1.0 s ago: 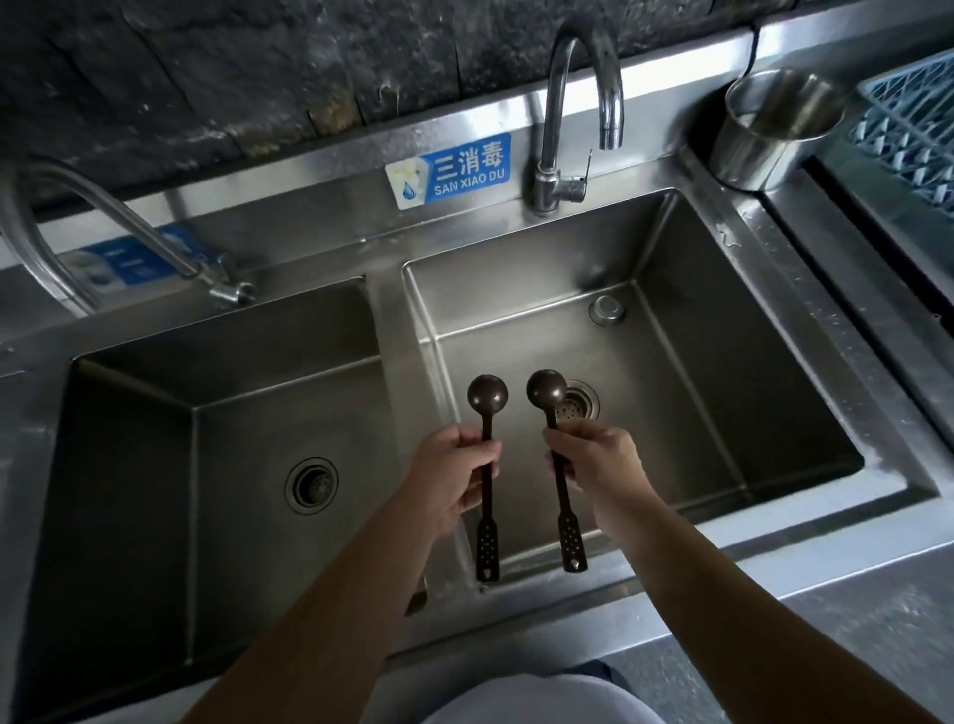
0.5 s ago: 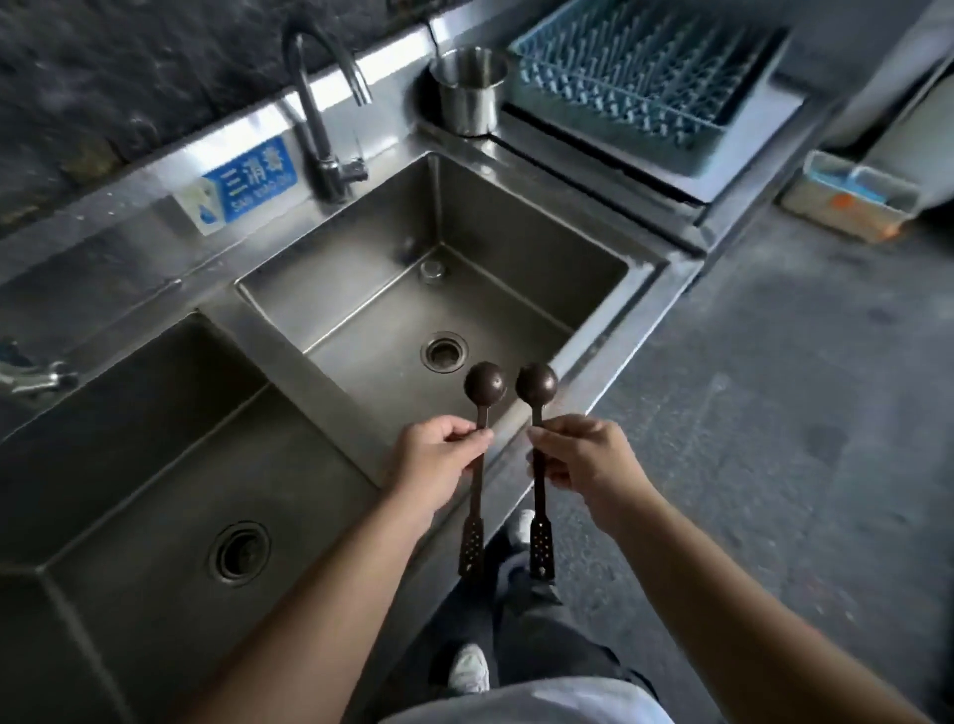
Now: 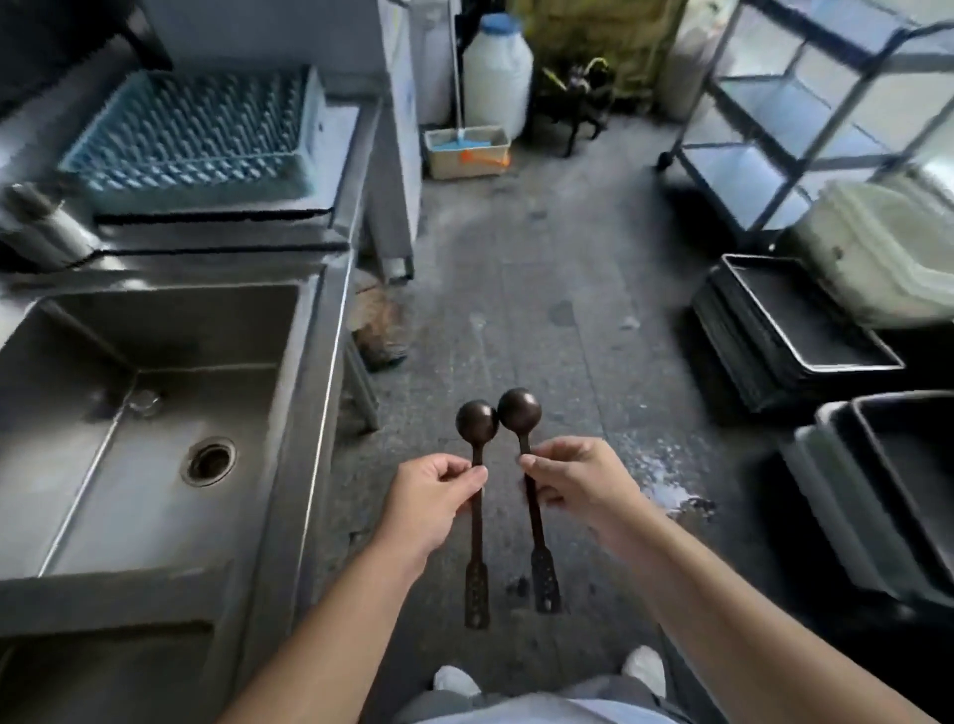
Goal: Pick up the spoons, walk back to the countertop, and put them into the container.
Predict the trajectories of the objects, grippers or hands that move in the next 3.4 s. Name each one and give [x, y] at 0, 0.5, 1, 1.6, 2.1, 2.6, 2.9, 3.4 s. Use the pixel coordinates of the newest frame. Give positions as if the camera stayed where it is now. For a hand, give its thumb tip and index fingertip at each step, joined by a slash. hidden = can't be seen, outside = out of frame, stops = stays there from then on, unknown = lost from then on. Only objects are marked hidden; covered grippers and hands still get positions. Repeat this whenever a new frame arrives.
dark brown long-handled spoon: [477, 514] [931, 640] outside outside outside outside outside outside
dark brown long-handled spoon: [532, 499] outside outside outside outside outside outside outside
left hand: [486, 470]/[485, 480] [947, 601]/outside outside outside outside outside outside outside
right hand: [516, 462]/[519, 471] outside outside outside outside outside outside outside

